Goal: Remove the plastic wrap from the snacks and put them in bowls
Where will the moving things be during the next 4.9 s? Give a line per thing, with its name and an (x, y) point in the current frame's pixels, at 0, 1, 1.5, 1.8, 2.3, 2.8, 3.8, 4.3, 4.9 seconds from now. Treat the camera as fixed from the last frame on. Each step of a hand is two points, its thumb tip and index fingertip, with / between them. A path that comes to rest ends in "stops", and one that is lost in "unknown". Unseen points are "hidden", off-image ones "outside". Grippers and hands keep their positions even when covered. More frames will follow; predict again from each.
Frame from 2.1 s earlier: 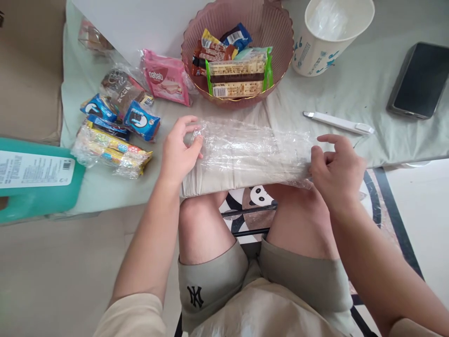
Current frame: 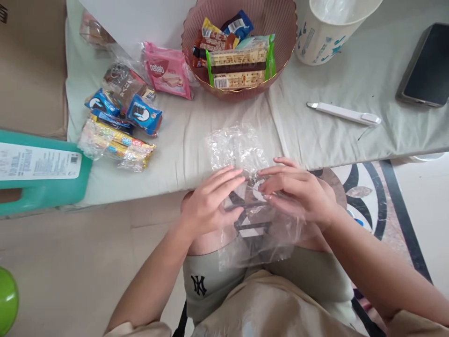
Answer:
clear plastic wrap sheet: (249, 192) (236, 157) (240, 157) (239, 154) (245, 159) (246, 157) (233, 170) (234, 154) (246, 161)
left hand: (241, 204)/(249, 181) (207, 167)/(204, 159) (226, 162)/(238, 151) (223, 165)/(234, 160) (225, 166)/(229, 168) (216, 161)/(214, 150) (216, 159)/(211, 154) (253, 164)/(250, 173) (251, 156)/(225, 182)
right hand: (264, 196)/(264, 200) (260, 158)/(268, 137) (267, 156)/(268, 152) (259, 177)/(258, 177) (265, 165)/(265, 152) (263, 156)/(271, 136) (254, 176)/(244, 171) (261, 185)/(254, 175) (255, 166)/(260, 154)

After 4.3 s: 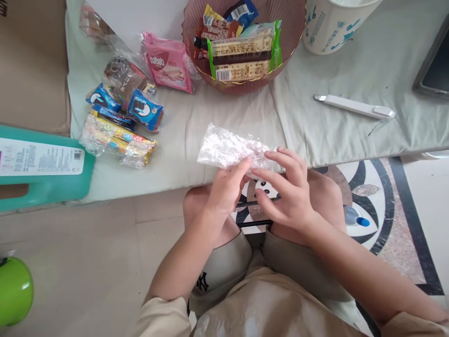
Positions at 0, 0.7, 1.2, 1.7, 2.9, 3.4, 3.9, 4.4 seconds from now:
clear plastic wrap sheet: (235, 150) (248, 157) (253, 134) (321, 15) outside stops
clear plastic wrap sheet: (118, 140) (118, 140) (118, 140) (118, 140) (118, 140) (106, 135) (174, 120) (254, 102)
bunch of yellow snack bars: (121, 137) (121, 137) (121, 137) (121, 137) (121, 137) (109, 135) (174, 121) (251, 105)
left hand: (255, 160)/(252, 170) (253, 151)/(226, 178) (250, 123)/(239, 124) (304, 32)/outside unknown
right hand: (263, 181)/(256, 171) (257, 162)/(262, 150) (260, 119)/(255, 122) (311, 84)/(326, 56) (326, 82)/(327, 72) (244, 133)/(236, 133) (203, 127)/(202, 121) (272, 99)/(276, 83)

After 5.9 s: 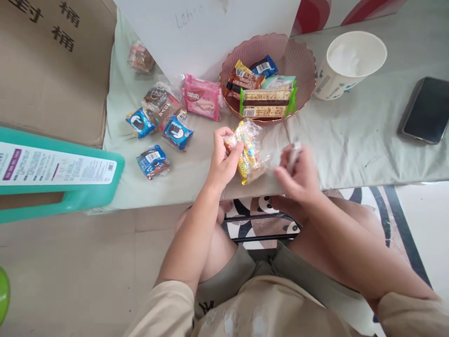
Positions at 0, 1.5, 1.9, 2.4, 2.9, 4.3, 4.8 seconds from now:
clear plastic wrap sheet: (249, 152) (256, 141) (232, 139) (226, 151) (250, 158) (265, 155) (265, 162)
bunch of yellow snack bars: (247, 153) (252, 144) (232, 141) (226, 152) (262, 156) (260, 151) (260, 151)
white utility knife: hidden (273, 177) (268, 178) (298, 147) (326, 131) stops
left hand: (244, 144)/(234, 139) (252, 163)/(249, 157) (233, 141)/(214, 136) (217, 147)/(203, 135) (224, 157)/(226, 142) (229, 151)/(229, 154) (232, 162)/(236, 166)

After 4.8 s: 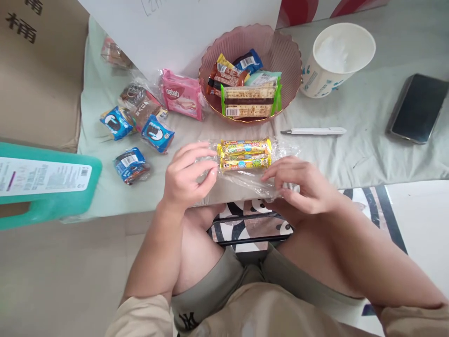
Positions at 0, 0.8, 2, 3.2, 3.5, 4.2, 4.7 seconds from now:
clear plastic wrap sheet: (249, 167) (249, 176) (244, 171) (243, 171) (242, 173) (245, 167) (246, 166)
bunch of yellow snack bars: (245, 154) (247, 157) (245, 164) (256, 56) stops
left hand: (213, 167)/(217, 171) (236, 157)/(237, 139) (211, 141)/(214, 127) (201, 150)/(205, 141) (220, 219)/(235, 189) (227, 203)/(237, 181) (238, 211)/(240, 176)
right hand: (280, 190)/(280, 196) (276, 163)/(276, 131) (254, 173)/(247, 157) (307, 199)/(289, 182) (287, 199)/(282, 201) (286, 174)/(292, 184) (307, 155)/(293, 173)

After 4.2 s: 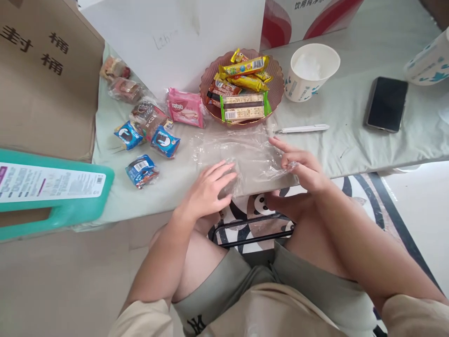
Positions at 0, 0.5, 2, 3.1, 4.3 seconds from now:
left hand: (230, 198)/(238, 178) (241, 205)/(241, 173) (219, 152)/(215, 164) (232, 157)/(232, 153) (241, 170)/(244, 153)
right hand: (279, 164)/(286, 173) (294, 145)/(286, 164) (287, 138)/(287, 154) (270, 162)/(258, 154) (280, 159)/(278, 154)

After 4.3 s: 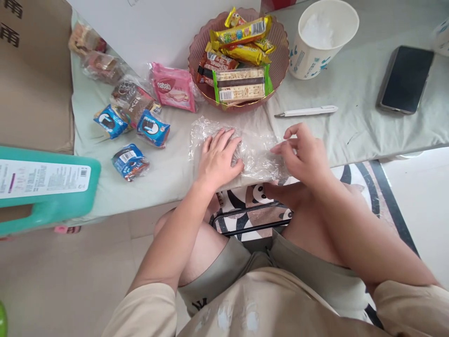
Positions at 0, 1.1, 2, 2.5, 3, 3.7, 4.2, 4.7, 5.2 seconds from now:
clear plastic wrap sheet: (242, 153) (242, 154) (292, 145) (283, 137) (277, 132) (278, 140) (285, 143) (274, 141) (274, 137)
left hand: (238, 159)/(241, 141) (252, 180)/(253, 164) (272, 153)/(274, 156) (282, 145)/(273, 149) (268, 141)/(254, 126) (264, 156)/(265, 144) (278, 166)/(281, 166) (260, 157)/(262, 157) (249, 144)/(251, 133)
right hand: (282, 147)/(279, 141) (285, 185)/(269, 169) (321, 149)/(317, 149) (302, 138)/(296, 142) (301, 131)/(300, 114) (301, 130)/(298, 114) (306, 149)/(292, 136) (288, 155)/(283, 151) (291, 138)/(286, 126)

